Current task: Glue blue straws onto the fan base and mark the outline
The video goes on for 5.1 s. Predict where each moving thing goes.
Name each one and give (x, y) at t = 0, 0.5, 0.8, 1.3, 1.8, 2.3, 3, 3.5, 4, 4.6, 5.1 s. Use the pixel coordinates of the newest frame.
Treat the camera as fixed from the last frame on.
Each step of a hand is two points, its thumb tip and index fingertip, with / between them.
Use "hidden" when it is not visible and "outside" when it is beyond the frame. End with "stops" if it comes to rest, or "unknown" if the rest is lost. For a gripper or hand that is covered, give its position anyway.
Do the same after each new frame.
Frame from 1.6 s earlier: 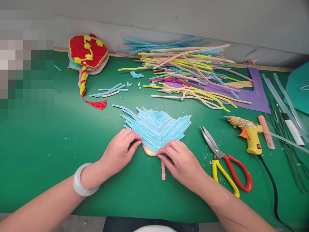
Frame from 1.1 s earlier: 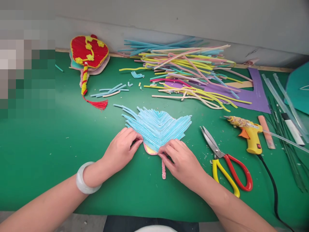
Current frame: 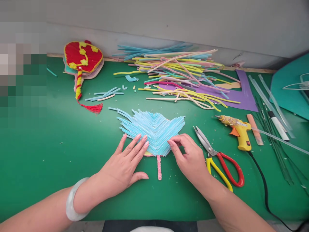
left hand: (149, 175)/(150, 144) (149, 174)/(152, 144) (145, 164)/(144, 137) (133, 152)/(130, 157) (128, 150)/(125, 162) (145, 158)/(148, 134) (146, 155)/(148, 131) (145, 152)/(147, 130) (153, 133)/(151, 117) (143, 118)/(142, 118) (124, 83)/(125, 85)
right hand: (171, 141)/(169, 144) (159, 153)/(157, 152) (160, 152)/(157, 151) (168, 144)/(165, 146) (172, 141)/(170, 141) (163, 143)/(159, 133) (158, 148)/(152, 135) (151, 154)/(151, 132) (157, 150)/(155, 132) (159, 148)/(155, 133) (171, 141)/(164, 126)

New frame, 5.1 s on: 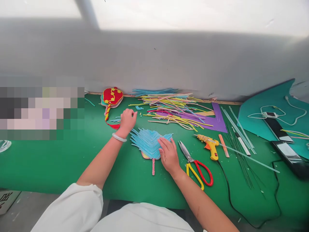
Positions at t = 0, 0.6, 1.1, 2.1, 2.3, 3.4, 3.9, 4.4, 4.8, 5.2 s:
short blue pipe-cleaner straw: hidden hidden hidden hidden hidden hidden (124, 117) (121, 114) (121, 114) (144, 168)
left hand: (136, 114)/(136, 114) (147, 156)/(147, 142) (148, 159)/(148, 145) (147, 162)/(152, 150) (144, 161)/(149, 149) (138, 159)/(141, 151) (123, 119)/(122, 119) (119, 116)/(119, 117) (119, 117)/(119, 118) (140, 167)/(146, 170)
right hand: (160, 148)/(157, 139) (151, 153)/(151, 146) (148, 157)/(149, 144) (154, 166)/(155, 150) (151, 165)/(151, 152) (165, 162)/(163, 158) (202, 160)/(198, 169) (196, 156)/(192, 164) (186, 157)/(184, 164) (153, 170)/(150, 173)

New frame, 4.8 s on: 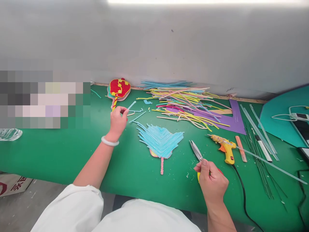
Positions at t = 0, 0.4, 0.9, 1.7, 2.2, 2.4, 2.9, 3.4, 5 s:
short blue pipe-cleaner straw: (129, 108) (154, 168) (151, 160) (148, 162) (148, 150) (147, 148) stops
left hand: (128, 111)/(127, 112) (150, 167)/(157, 170) (158, 167)/(158, 168) (152, 162)/(151, 166) (150, 149)/(146, 154) (149, 146)/(144, 152) stops
right hand: (203, 160)/(197, 166) (164, 171)/(159, 172) (164, 170)/(161, 170) (160, 171)/(157, 173) (168, 161)/(167, 165) (176, 161)/(174, 163) (175, 160)/(173, 163) (175, 160)/(173, 163) (222, 150)/(227, 151)

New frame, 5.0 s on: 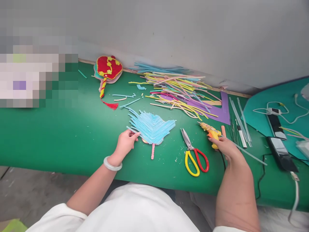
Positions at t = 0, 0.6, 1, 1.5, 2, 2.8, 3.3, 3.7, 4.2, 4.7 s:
yellow hot glue gun: (212, 132) (210, 138) (184, 145) (166, 147) (163, 146) (162, 146) (159, 147) (156, 147) (152, 147) (152, 147)
right hand: (208, 138)/(213, 139) (201, 142)/(201, 140) (174, 150)/(174, 148) (161, 152)/(160, 150) (159, 150)/(159, 151) (158, 151)/(158, 152) (155, 151)/(157, 151) unknown

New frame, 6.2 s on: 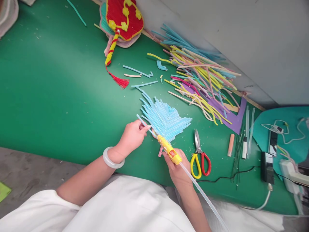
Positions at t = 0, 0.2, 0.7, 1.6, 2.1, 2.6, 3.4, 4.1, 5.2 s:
yellow hot glue gun: (169, 150) (170, 151) (172, 153) (174, 157) (175, 158) (183, 159) (217, 152) (223, 148) (220, 144)
right hand: (165, 153)/(164, 155) (166, 154)/(164, 156) (167, 156)/(168, 158) (169, 158)/(170, 162) (171, 160)/(172, 163) (175, 161)/(176, 162) (210, 152)/(202, 153) (223, 146)/(218, 152) (221, 143)/(215, 149)

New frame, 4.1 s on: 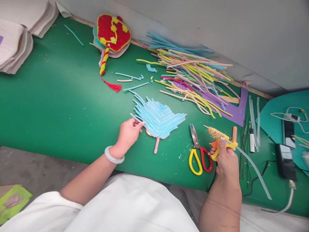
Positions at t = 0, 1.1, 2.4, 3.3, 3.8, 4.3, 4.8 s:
yellow hot glue gun: (222, 140) (220, 138) (220, 137) (215, 135) stops
left hand: (145, 121)/(139, 129) (146, 122)/(140, 127) (152, 152)/(154, 134) (140, 123)/(134, 121) (143, 119)/(138, 121) (143, 119)/(140, 121) (143, 119)/(142, 121)
right hand: (220, 139)/(217, 146) (218, 136)/(215, 143) (219, 135)/(214, 143) (179, 136)/(178, 134) (153, 138)/(152, 135) (155, 137)/(152, 134) (155, 136)/(152, 134)

